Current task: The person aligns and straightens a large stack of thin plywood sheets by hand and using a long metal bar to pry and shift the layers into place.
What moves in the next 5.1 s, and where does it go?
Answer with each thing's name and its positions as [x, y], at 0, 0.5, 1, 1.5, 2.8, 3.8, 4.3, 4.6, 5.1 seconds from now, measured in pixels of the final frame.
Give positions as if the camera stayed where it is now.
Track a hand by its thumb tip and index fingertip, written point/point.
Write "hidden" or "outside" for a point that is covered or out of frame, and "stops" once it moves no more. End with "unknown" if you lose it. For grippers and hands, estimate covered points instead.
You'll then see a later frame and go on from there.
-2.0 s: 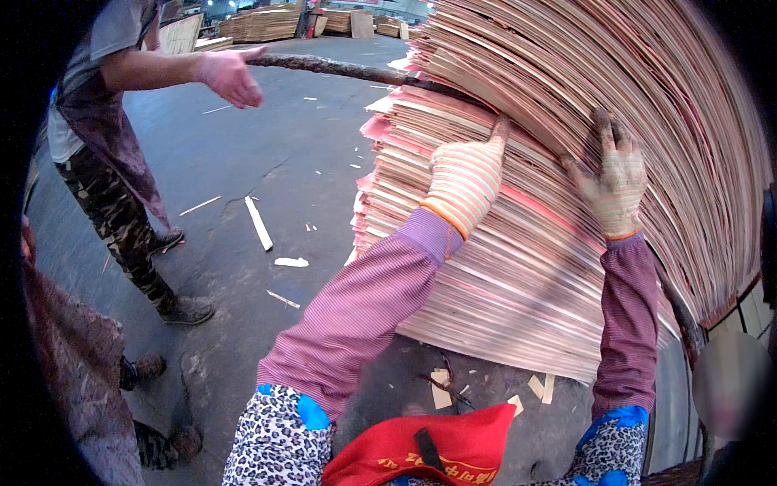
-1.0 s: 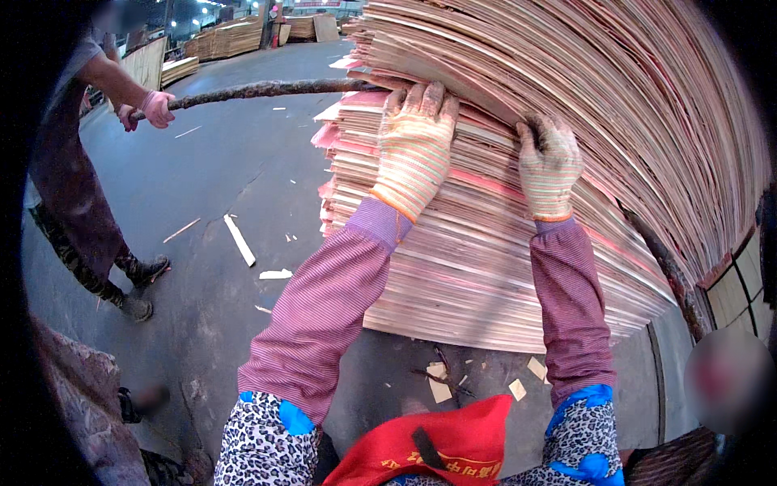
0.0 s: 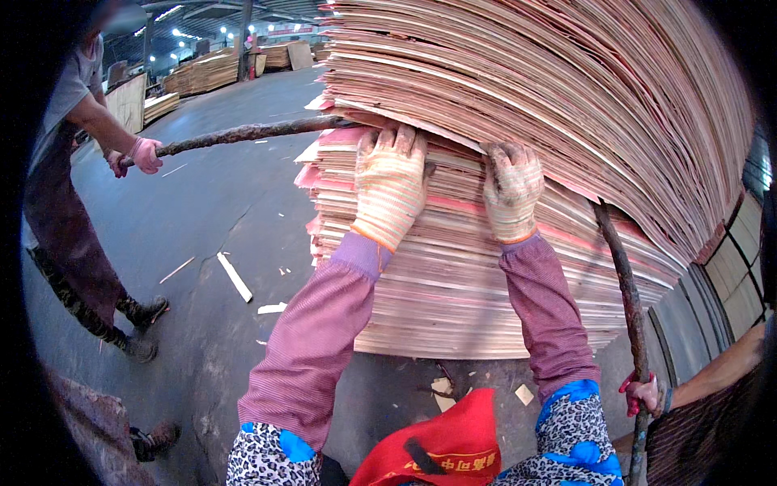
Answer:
thin pale pink plywood sheet: [439, 131] [416, 131] [407, 123] [413, 131] [443, 141] [428, 122] hidden hidden hidden
left hand: [427, 169]/[421, 137] [413, 172]/[409, 143] [350, 116]/[359, 103] [353, 122]/[362, 106] [395, 87]/[396, 167] [425, 175]/[418, 138] [413, 162]/[409, 149] [421, 167]/[419, 154] [425, 158]/[422, 140]
right hand: [493, 159]/[489, 145] [456, 154]/[452, 136] [460, 146]/[450, 130] [450, 148]/[446, 135] [469, 157]/[473, 149] [457, 140]/[473, 135] [465, 146]/[476, 130] [466, 149]/[476, 137] [432, 155]/[444, 112]

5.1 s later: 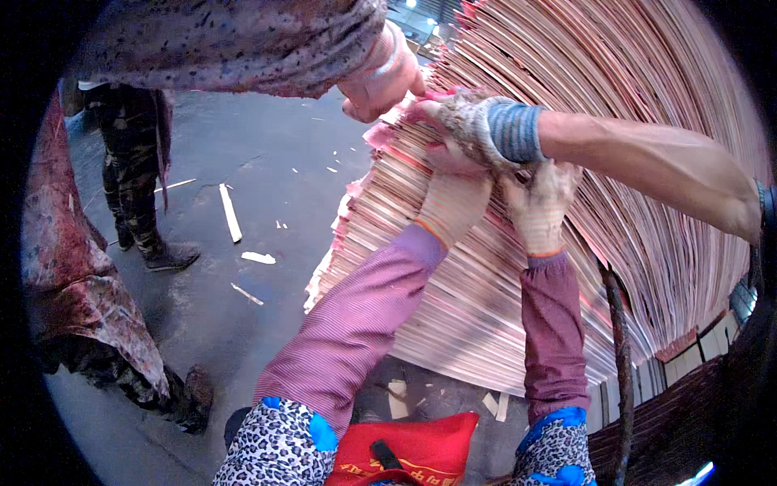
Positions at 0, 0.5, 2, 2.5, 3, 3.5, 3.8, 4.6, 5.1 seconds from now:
left hand: [490, 171]/[491, 153] [480, 177]/[483, 157] [493, 185]/[500, 159] [481, 188]/[497, 156] [482, 189]/[498, 154] [482, 189]/[498, 157] [481, 190]/[494, 157] [457, 163]/[488, 144] [448, 115]/[467, 106]
right hand: [501, 171]/[533, 139] [473, 166]/[442, 98] [517, 186]/[557, 114] [519, 162]/[554, 109] [523, 161]/[556, 113] [525, 159]/[557, 112] [521, 158]/[554, 111] [520, 190]/[522, 165] [535, 198]/[540, 171]

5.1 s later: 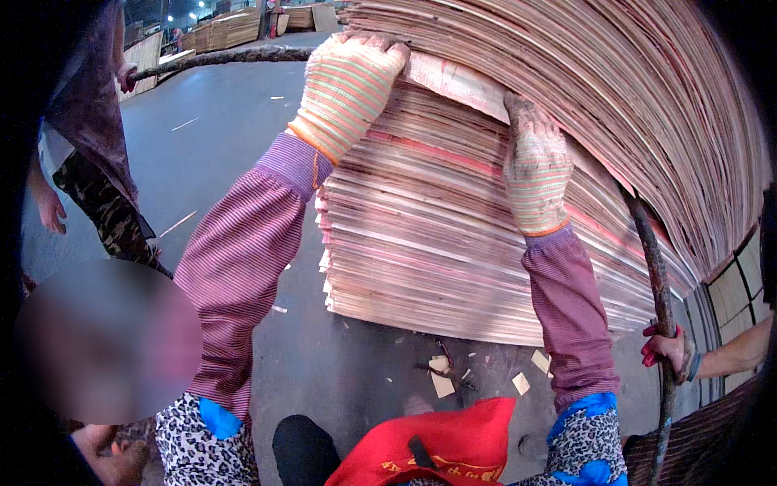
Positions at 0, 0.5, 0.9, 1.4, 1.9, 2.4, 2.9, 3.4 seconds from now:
thin pale pink plywood sheet: [461, 85] [465, 84] [482, 73] [473, 68] [471, 84] [485, 89] [487, 97] [498, 93]
left hand: [382, 68]/[399, 51] [388, 62]/[406, 47] [398, 25]/[393, 20] [385, 42]/[382, 44] [382, 61]/[396, 36] [346, 65]/[370, 40] [327, 56]/[350, 32] [340, 55]/[361, 30]
right hand: [517, 129]/[512, 96] [522, 118]/[512, 92] [527, 103]/[530, 86] [525, 101]/[525, 84] [535, 136]/[539, 108] [578, 157]/[581, 143] [572, 163]/[580, 143] [603, 177]/[603, 166]

